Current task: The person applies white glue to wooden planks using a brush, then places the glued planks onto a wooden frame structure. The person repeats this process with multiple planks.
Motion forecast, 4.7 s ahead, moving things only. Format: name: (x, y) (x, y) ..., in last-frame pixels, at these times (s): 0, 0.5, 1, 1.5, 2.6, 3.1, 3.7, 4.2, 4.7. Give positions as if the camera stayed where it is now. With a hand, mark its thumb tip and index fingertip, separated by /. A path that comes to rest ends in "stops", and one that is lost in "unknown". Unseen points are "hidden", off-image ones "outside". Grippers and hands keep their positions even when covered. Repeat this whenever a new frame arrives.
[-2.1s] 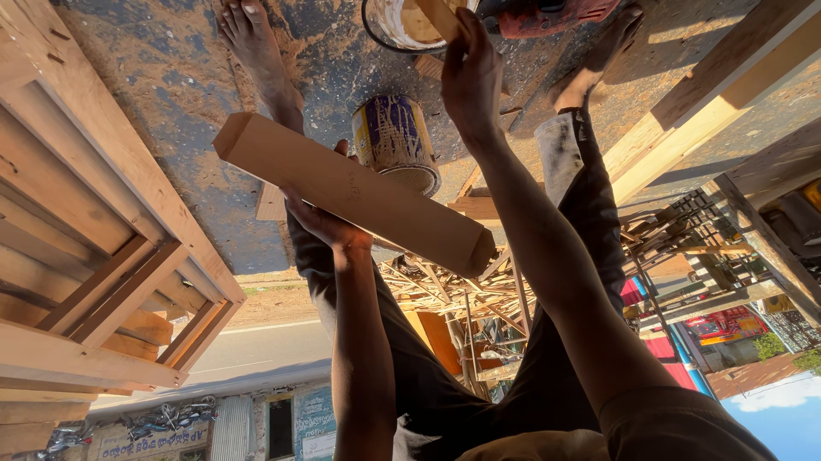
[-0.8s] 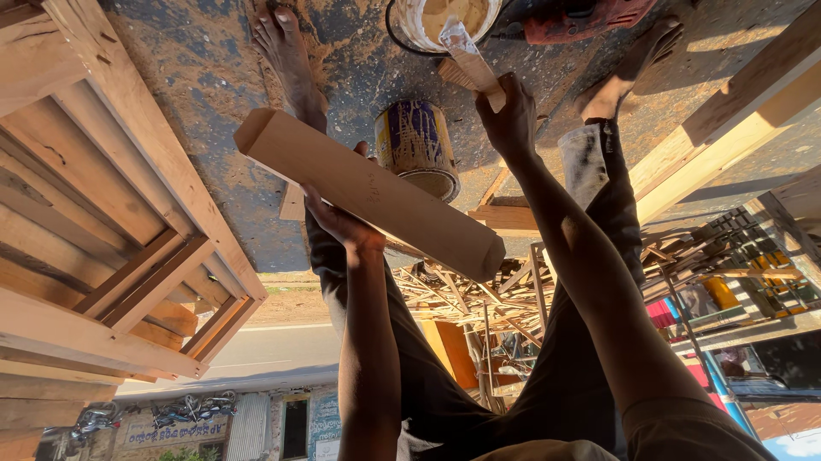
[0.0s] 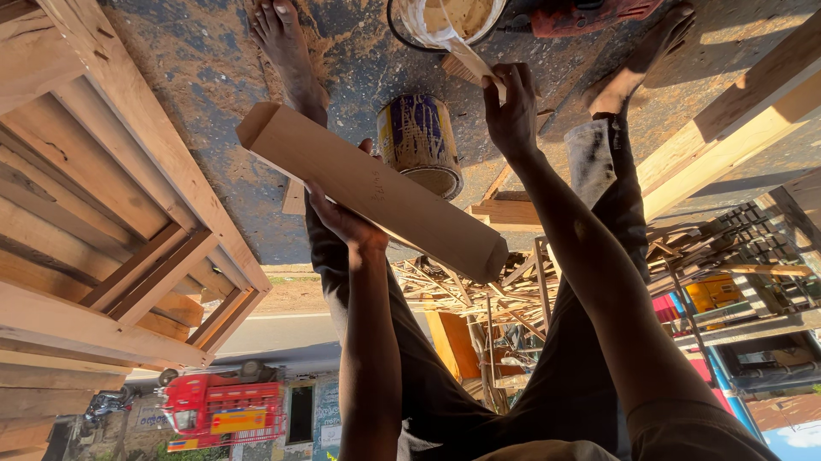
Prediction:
short wooden plank with tenon ends: (372, 192) (369, 186) (323, 222) outside hidden hidden hidden hidden hidden
flat wooden glue spreader stick: (475, 64) (489, 81) (573, 278) outside outside hidden hidden hidden outside
left hand: (307, 184)/(334, 144) (302, 181)/(331, 141) (235, 248)/(271, 179) outside unknown
right hand: (487, 77)/(493, 72) (503, 103)/(508, 91) (575, 278)/(579, 260) outside outside unknown

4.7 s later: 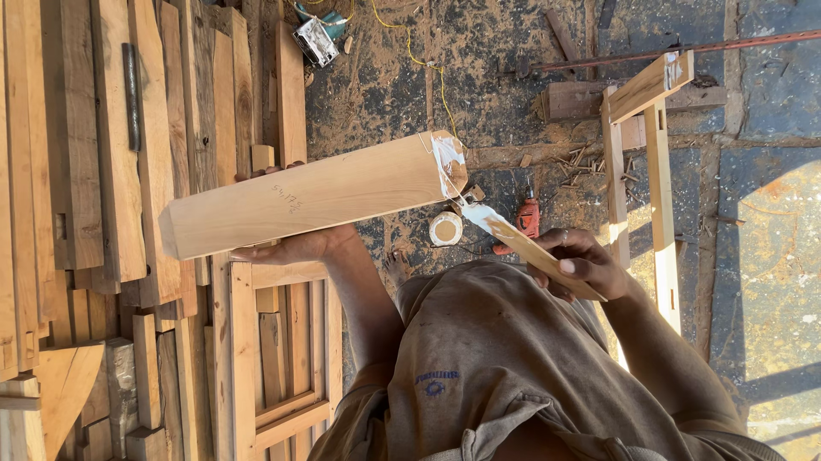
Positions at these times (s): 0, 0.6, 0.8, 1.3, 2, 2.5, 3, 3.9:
short wooden plank with tenon ends: (316, 195) (321, 192) (325, 186) (332, 171) (301, 181) (282, 204) (284, 200) (289, 208)
flat wooden glue spreader stick: (530, 251) (537, 217) (532, 217) (544, 218) (532, 211) (535, 219) (525, 224) (520, 220)
left hand: (236, 253)/(236, 186) (233, 241)/(246, 178) (233, 234)/(253, 176) (254, 198)/(264, 157) (254, 213)/(251, 180) (249, 236)/(233, 207) (246, 234)/(233, 203) (251, 242)/(237, 211)
right hand: (559, 263)/(529, 248) (565, 239)/(542, 217) (558, 238)/(532, 215) (575, 236)/(550, 212) (553, 217)/(525, 202) (556, 218)/(527, 211) (539, 227)/(515, 213) (533, 220)/(508, 204)

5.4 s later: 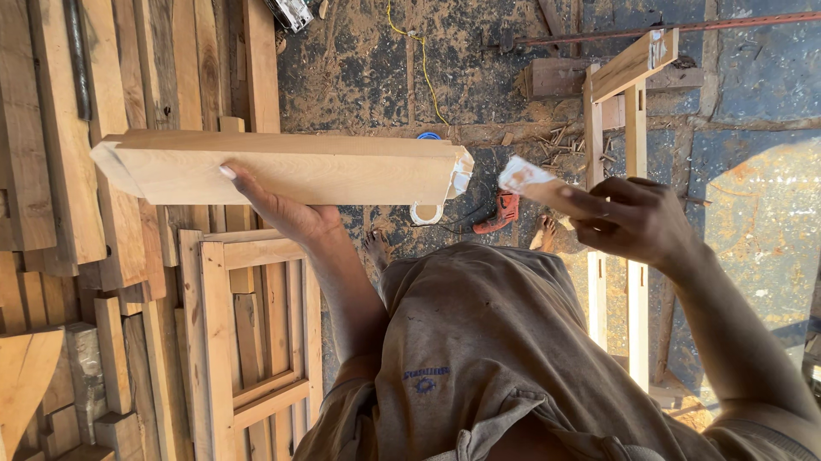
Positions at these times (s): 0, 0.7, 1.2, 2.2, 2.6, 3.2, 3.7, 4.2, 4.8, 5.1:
short wooden plank with tenon ends: (283, 168) (397, 253) (392, 275) (395, 286) (390, 298) (404, 330) (382, 319) (363, 311) stops
flat wooden glue spreader stick: (559, 195) (492, 250) (450, 268) (477, 274) (528, 225) (481, 253) (445, 243) (391, 246) (385, 252) (401, 248)
left hand: (242, 182)/(235, 160) (407, 273)/(371, 244) (416, 279)/(373, 263) (417, 292)/(374, 275) (401, 294)/(377, 276) (399, 306)/(401, 276) (382, 297)/(391, 283) (358, 288)/(358, 261) (362, 293)/(341, 258) (370, 295)/(346, 257)
right hand: (577, 223)/(567, 204) (502, 266)/(485, 225) (455, 285)/(445, 247) (484, 291)/(464, 260) (538, 227)/(501, 224) (507, 259)/(479, 235) (465, 262)/(450, 231) (405, 265)/(391, 231) (400, 267)/(379, 238) (421, 261)/(399, 243)

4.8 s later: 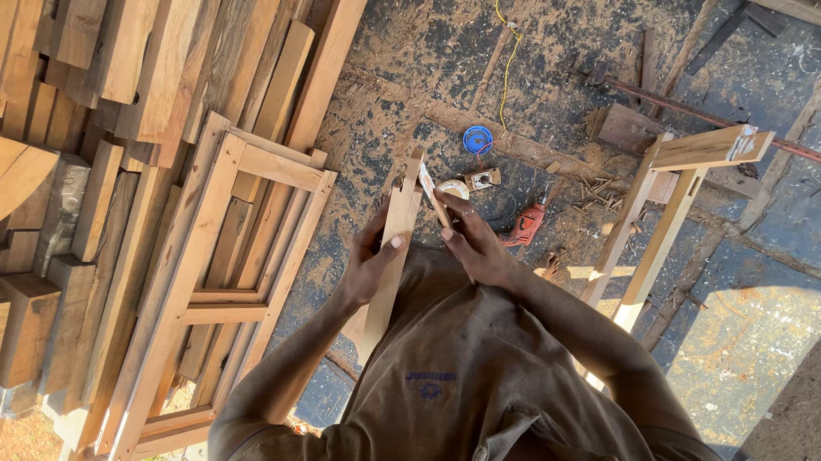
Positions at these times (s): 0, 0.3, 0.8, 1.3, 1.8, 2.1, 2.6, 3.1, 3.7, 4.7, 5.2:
short wooden plank with tenon ends: (393, 252) (399, 255) (415, 261) (434, 260) (437, 258) (438, 261) (444, 262) (450, 264) (449, 262) (349, 36) (456, 143)
flat wooden glue spreader stick: (440, 211) (461, 215) (548, 244) (502, 250) (578, 226) (536, 237) (535, 278) (538, 283) (496, 243) (551, 180) (571, 270)
left hand: (403, 240)/(395, 198) (410, 245)/(399, 199) (430, 272)/(423, 214) (444, 274)/(441, 214) (436, 282)/(437, 219) (439, 278)/(440, 216) (448, 284)/(449, 220) (454, 284)/(453, 222) (452, 282)/(452, 220) (306, 12)/outside (398, 97)/(442, 82)
right hand: (448, 232)/(440, 196) (474, 235)/(461, 209) (573, 266)/(539, 240) (510, 238)/(491, 249) (576, 223)/(558, 225) (549, 255)/(542, 225) (545, 283)/(539, 261) (542, 301)/(539, 274) (482, 268)/(507, 234) (547, 184)/(568, 159) (588, 255)/(567, 241)

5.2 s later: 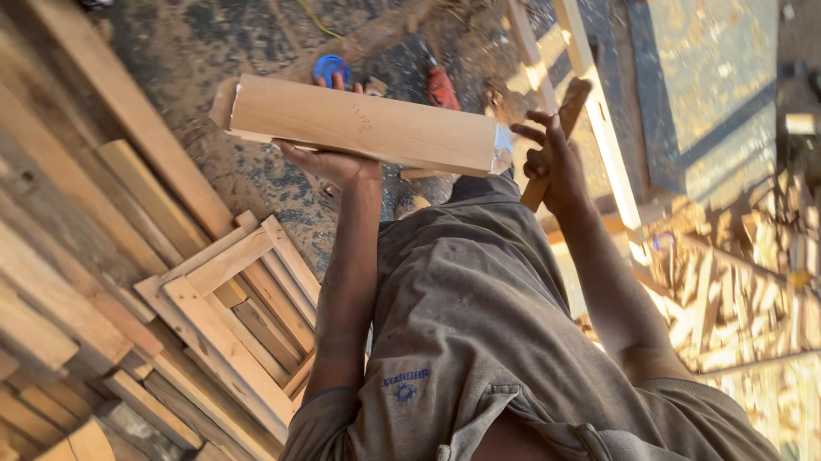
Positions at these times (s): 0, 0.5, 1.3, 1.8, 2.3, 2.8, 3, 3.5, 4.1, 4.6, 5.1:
short wooden plank with tenon ends: (362, 125) (514, 134) (541, 165) (592, 164) (581, 156) (580, 150) (604, 136) (613, 155) (606, 172) (583, 168) (585, 158)
flat wooden glue spreader stick: (555, 143) (613, 226) (610, 222) (616, 208) (592, 196) (600, 221) (609, 218) (635, 205) (627, 223) (612, 203) (599, 194)
left hand: (280, 143)/(299, 87) (470, 120)/(483, 101) (504, 129)/(503, 141) (587, 155)/(571, 164) (576, 145)/(576, 158) (587, 126)/(592, 140) (605, 124)/(611, 132) (600, 165)/(634, 131) (597, 178)/(618, 153) (576, 148)/(563, 160) (585, 148)/(577, 150)
right hand: (558, 120)/(532, 117) (611, 211)/(605, 212) (579, 220)/(618, 207) (593, 209)/(632, 197) (572, 195)/(610, 184) (590, 211)/(610, 218) (603, 208)/(618, 216) (628, 198)/(626, 201) (603, 199)/(619, 209) (587, 186)/(612, 186) (575, 183)/(605, 178)

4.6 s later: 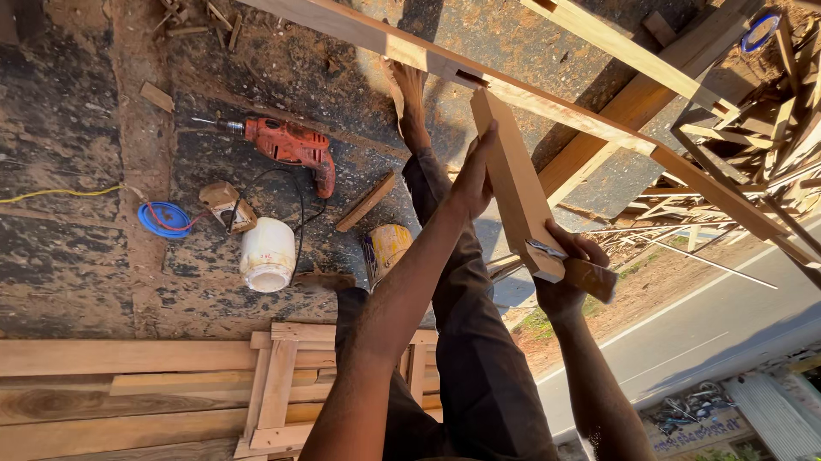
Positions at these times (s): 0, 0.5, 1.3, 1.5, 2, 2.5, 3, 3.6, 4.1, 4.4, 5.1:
short wooden plank with tenon ends: (516, 182) (505, 167) (515, 156) (531, 145) (535, 144) (538, 140) (535, 141) (524, 149) (510, 150) stops
flat wooden glue spreader stick: (584, 275) (555, 262) (592, 228) (613, 208) (615, 201) (616, 195) (609, 195) (690, 168) (630, 182) (611, 177) (598, 173)
left hand: (489, 136)/(493, 136) (500, 134)/(498, 121) (501, 112)/(496, 104) (513, 103)/(489, 102) (521, 106)/(477, 109) (522, 102)/(480, 109) (520, 107)/(481, 113) (505, 111)/(473, 108) (504, 149)/(462, 148) (516, 157)/(465, 144) (520, 160)/(473, 142)
right hand: (528, 252)/(571, 237) (507, 249)/(550, 222) (530, 219)/(590, 181) (556, 194)/(622, 163) (567, 195)/(617, 160) (565, 196)/(623, 154) (559, 198)/(620, 154) (670, 161)/(678, 141) (622, 176)/(613, 163) (600, 174)/(586, 164) (593, 166)/(579, 159)

